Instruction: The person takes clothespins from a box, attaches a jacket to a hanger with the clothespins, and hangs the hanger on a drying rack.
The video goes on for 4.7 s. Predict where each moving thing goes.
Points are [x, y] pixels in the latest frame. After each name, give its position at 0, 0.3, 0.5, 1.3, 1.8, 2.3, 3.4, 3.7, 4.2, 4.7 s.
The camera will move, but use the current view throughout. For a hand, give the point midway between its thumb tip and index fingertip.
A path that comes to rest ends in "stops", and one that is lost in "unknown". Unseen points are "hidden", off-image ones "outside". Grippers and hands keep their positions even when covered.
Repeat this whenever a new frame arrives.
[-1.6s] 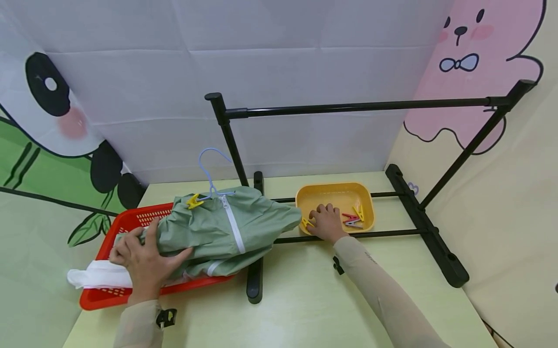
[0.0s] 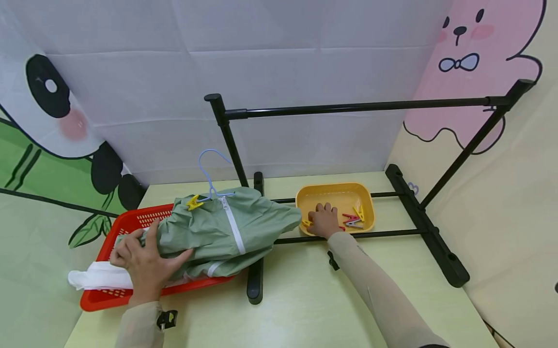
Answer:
yellow clothespin: [307, 223] [308, 223] [309, 222] [312, 217] [314, 216] [315, 216] [316, 211] [315, 208] [314, 206] [312, 203]
right hand: [301, 225] [302, 224] [302, 222] [304, 218] [306, 217] [307, 216] [309, 210] [309, 207] [306, 205] [304, 203]

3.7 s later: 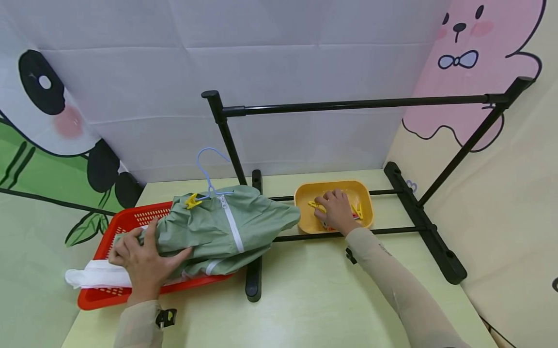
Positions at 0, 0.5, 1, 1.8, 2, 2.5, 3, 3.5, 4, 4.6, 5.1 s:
yellow clothespin: [314, 206] [312, 204] [310, 202] [308, 199] [306, 198] [302, 196] [297, 194] [294, 193] [292, 193] [290, 194] [287, 196]
right hand: [307, 205] [304, 203] [303, 202] [300, 200] [299, 199] [296, 196] [290, 194] [288, 194] [287, 195] [284, 196] [282, 197]

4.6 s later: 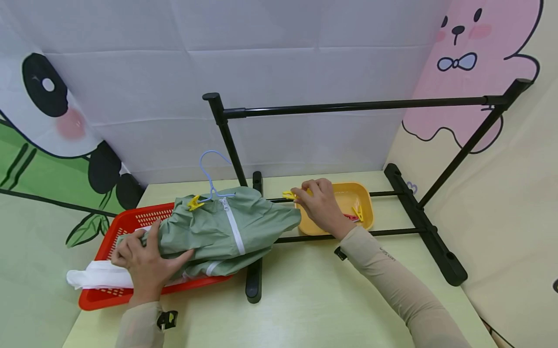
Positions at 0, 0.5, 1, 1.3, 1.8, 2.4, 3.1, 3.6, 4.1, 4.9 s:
yellow clothespin: [291, 195] [289, 197] [286, 198] [285, 200] [282, 201] [280, 202] [278, 204] stops
right hand: [285, 197] [284, 198] [281, 199] [280, 201] [278, 202] [277, 203] [274, 204] stops

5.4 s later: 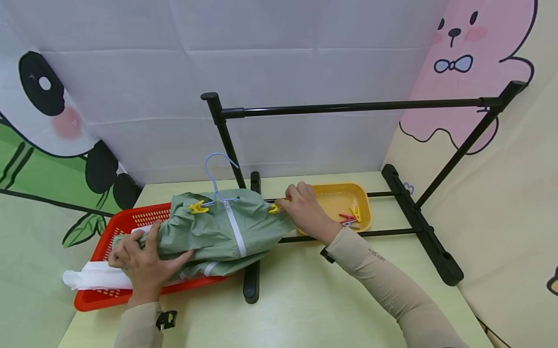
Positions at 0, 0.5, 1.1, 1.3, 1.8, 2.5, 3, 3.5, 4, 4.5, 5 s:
right hand: [271, 207] [270, 208] [269, 208] [270, 208] [268, 209] [266, 213] [265, 215] [264, 218] stops

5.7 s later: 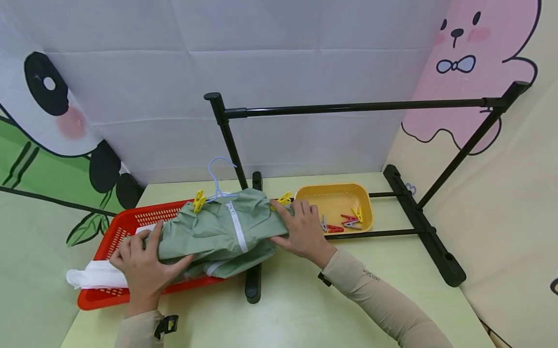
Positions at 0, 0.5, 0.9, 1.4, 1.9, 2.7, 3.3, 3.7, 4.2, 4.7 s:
green jacket on a blue hanger: [221, 232] [222, 232] [222, 232] [224, 232] [227, 232] [230, 231] [232, 229] [235, 227] [240, 226] [245, 224]
yellow clothespin: [283, 200] [285, 201] [287, 202] [292, 203] [298, 203] [308, 202] [314, 200] [318, 200] [322, 201] [325, 203]
left hand: [168, 237] [167, 237] [161, 237] [156, 236] [145, 238] [149, 239] [154, 241] [160, 241] [170, 240] [180, 235]
right hand: [262, 219] [264, 220] [265, 221] [270, 222] [275, 221] [284, 218] [289, 215] [293, 215] [296, 213] [298, 214]

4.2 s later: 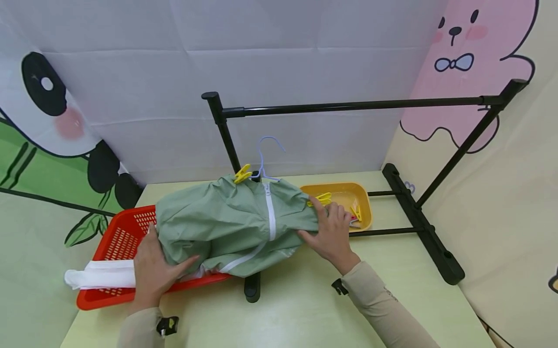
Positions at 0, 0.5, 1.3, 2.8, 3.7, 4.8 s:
green jacket on a blue hanger: [239, 225] [244, 224] [248, 223] [254, 224] [257, 226] [257, 229]
yellow clothespin: [321, 200] [323, 202] [326, 203] [329, 204] [329, 206] [330, 209]
left hand: [169, 240] [179, 235] [199, 238] [220, 249] [222, 258] [224, 258]
right hand: [295, 212] [297, 213] [299, 211] [303, 214] [303, 217] [304, 221]

